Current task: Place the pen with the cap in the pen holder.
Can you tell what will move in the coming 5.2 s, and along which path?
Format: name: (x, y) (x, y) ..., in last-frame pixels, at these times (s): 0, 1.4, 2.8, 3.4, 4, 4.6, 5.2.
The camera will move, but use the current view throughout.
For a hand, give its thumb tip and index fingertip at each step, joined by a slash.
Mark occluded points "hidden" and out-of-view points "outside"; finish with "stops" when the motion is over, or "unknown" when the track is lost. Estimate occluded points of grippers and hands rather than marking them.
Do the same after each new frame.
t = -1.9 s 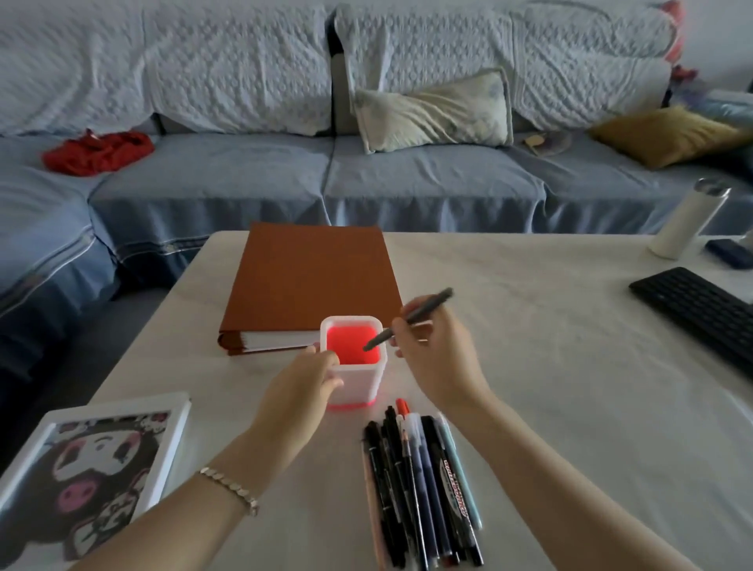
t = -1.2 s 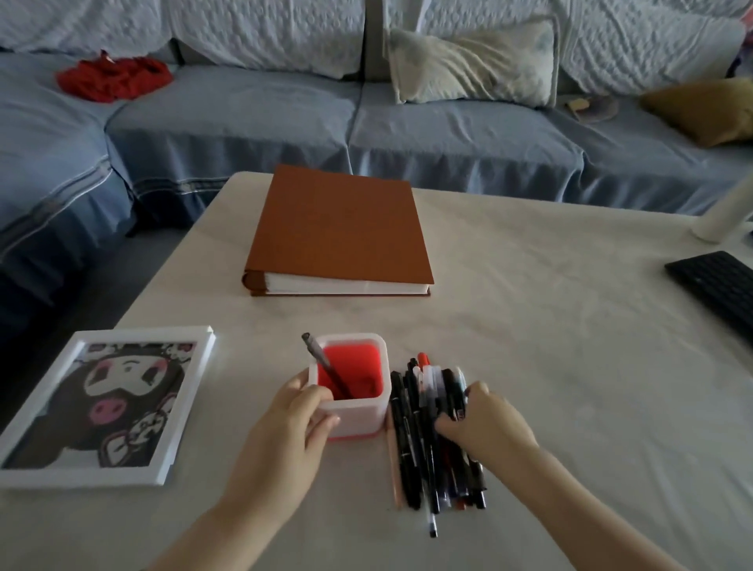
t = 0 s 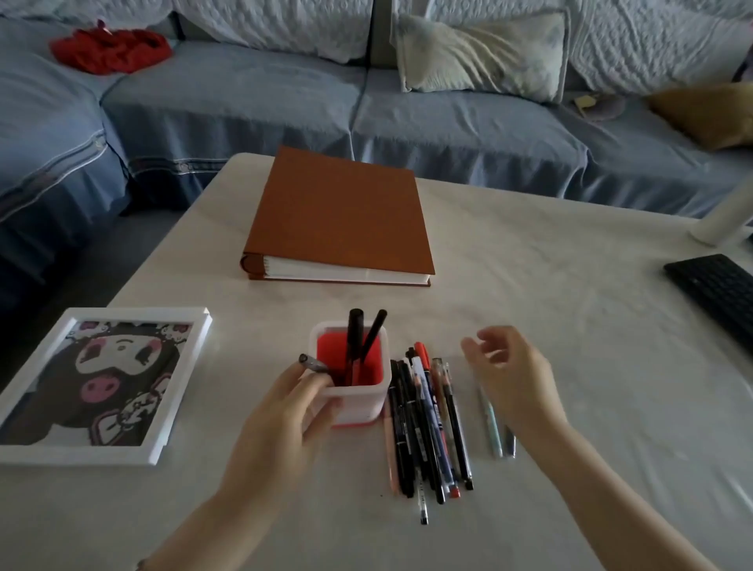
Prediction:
clear-capped pen bunch: (454, 421) (454, 421) (363, 359) (353, 377) stops
red and clear gel pen bunch: hidden (444, 440) (444, 440) (459, 430) (489, 411) (379, 372) (379, 372)
red-capped, clear and black pen bunch: hidden hidden hidden (441, 402) (441, 402) (441, 402) (446, 425)
left hand: (342, 402)/(342, 387) (343, 396)/(350, 375) stops
right hand: (462, 337)/(472, 328) (420, 322)/(419, 321) (353, 343)/(362, 323) (436, 402)/(452, 397) (473, 381)/(480, 396) (368, 321)/(364, 314) (424, 393)/(448, 410)

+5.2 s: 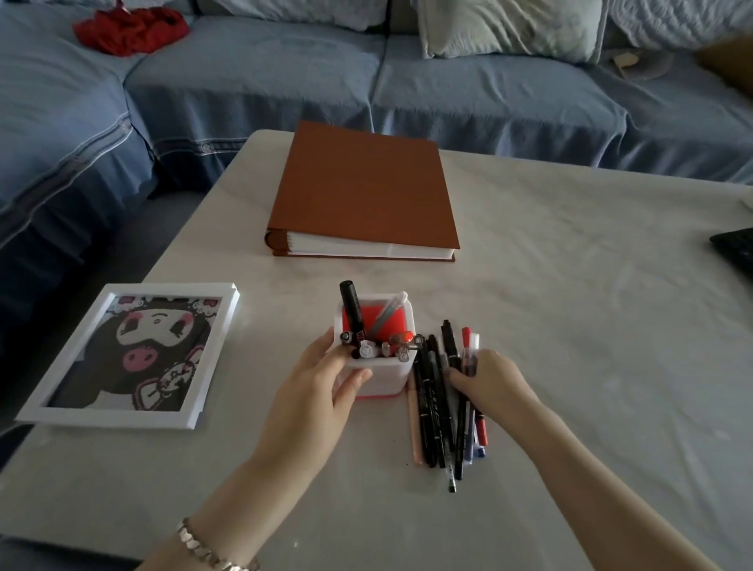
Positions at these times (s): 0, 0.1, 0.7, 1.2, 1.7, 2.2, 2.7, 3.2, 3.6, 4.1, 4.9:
white and pink pen holder: (375, 347) (376, 346) (375, 347) (376, 348) (375, 347) (377, 347) (368, 346) (471, 331) (534, 363) stops
red-capped, clear and black pen bunch: (469, 398) (480, 394) (462, 260) (437, 285) (420, 282) (428, 285) (593, 331) stops
black and peach pen bunch: (424, 409) (424, 409) (424, 409) (424, 409) (424, 409) (424, 409) (424, 409) (424, 409) (427, 396) (400, 360) (535, 264)
left hand: (368, 371)/(373, 345) (370, 368)/(374, 342) (372, 371)/(374, 342) (366, 370)/(373, 341) (368, 370)/(373, 341) (371, 371)/(372, 341) (361, 363)/(371, 335) (419, 337)/(427, 311) (438, 385)/(407, 367) (413, 327)/(416, 340) (541, 236)/(547, 225)
right hand: (447, 367)/(472, 383) (461, 361)/(485, 384) (446, 236)/(459, 250) (417, 279)/(468, 203) (446, 235)/(416, 261) (428, 263)/(480, 192) (347, 347)/(386, 253) (459, 373)/(496, 275) (519, 387)/(561, 314) (526, 387)/(568, 315) (523, 385)/(571, 322)

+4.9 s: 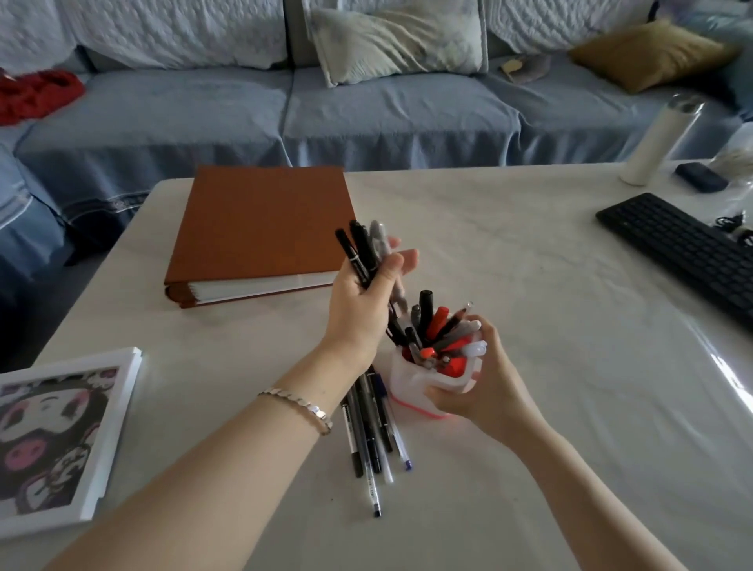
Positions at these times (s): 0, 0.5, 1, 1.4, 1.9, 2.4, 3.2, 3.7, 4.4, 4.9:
black and peach pen bunch: (380, 283) (394, 294) (418, 315) (419, 325) (425, 327) (425, 327) (425, 327) hidden hidden hidden
black capped pen: (358, 266) (367, 284) (379, 302) (389, 317) (402, 337) (376, 344) (394, 295) (419, 326) (406, 338) (406, 338)
black and clear gel pen bunch: (362, 441) (362, 441) (362, 441) (362, 441) (362, 441) (362, 441) (362, 441) (362, 441) (357, 432) (328, 386)
left hand: (401, 251)/(402, 240) (409, 266)/(414, 255) (436, 293)/(437, 274) (416, 301)/(416, 268) (395, 294)/(401, 301) (347, 332)/(327, 336) (415, 323)/(417, 316) (418, 333)/(419, 289) (360, 399)/(338, 389) (335, 337)/(338, 346)

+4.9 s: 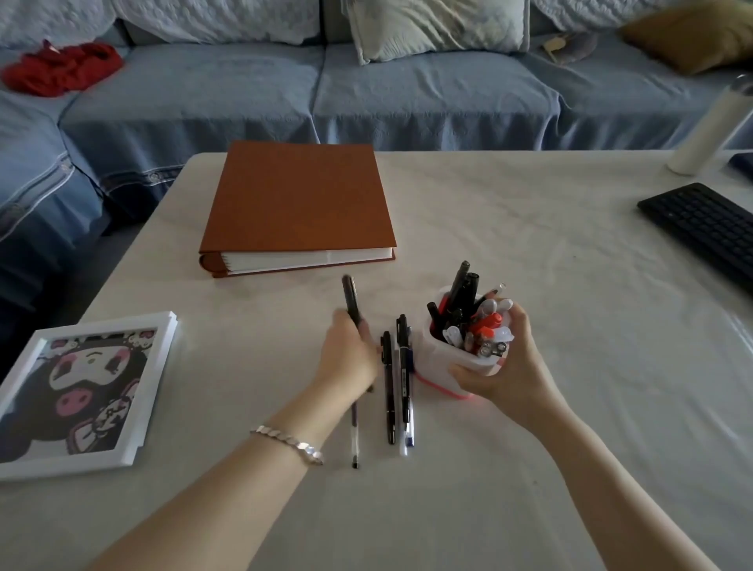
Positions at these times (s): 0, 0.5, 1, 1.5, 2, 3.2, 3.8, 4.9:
black and clear gel pen bunch: (355, 359) (433, 213) (441, 282) (438, 301) (438, 301) hidden hidden hidden
white and black pen bunch: (394, 391) (394, 391) (394, 391) (395, 389) (339, 363) (469, 312) (458, 312) (458, 312)
blue and black pen bunch: (406, 379) (406, 379) (406, 379) (406, 379) (406, 379) (406, 379) (405, 375) (428, 261)
left hand: (363, 313)/(366, 322) (437, 214)/(459, 196) (450, 277)/(462, 229) (409, 365)/(381, 343) (355, 318)/(359, 336) (477, 285)/(503, 265) (407, 375)/(388, 351) (447, 268)/(435, 203)

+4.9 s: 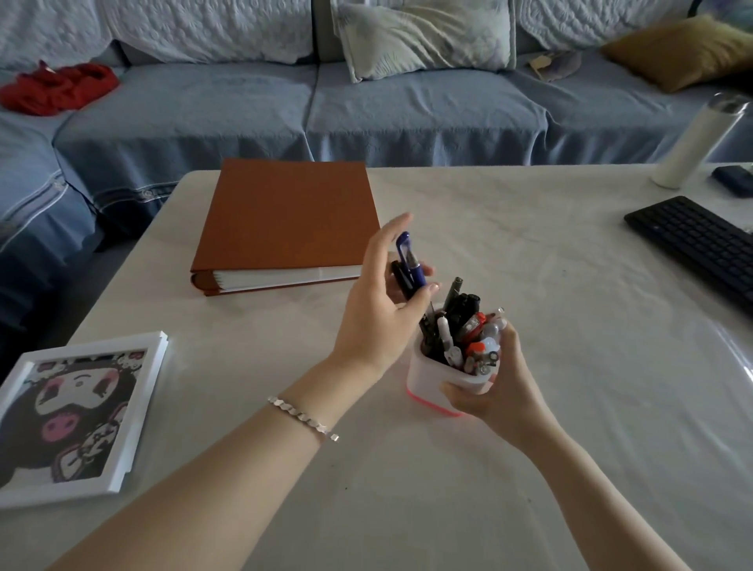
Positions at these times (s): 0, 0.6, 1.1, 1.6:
white and pink pen holder: (451, 370) (455, 370) (461, 372) (441, 348)
blue and black pen bunch: (415, 283) (447, 309) (438, 303) (431, 297)
left hand: (437, 287)/(423, 224) (443, 311)/(448, 288) (452, 333)/(464, 288) (428, 355)/(429, 304)
right hand: (446, 388)/(472, 326) (440, 389)/(477, 317) (442, 393)/(476, 319) (431, 372)/(457, 304)

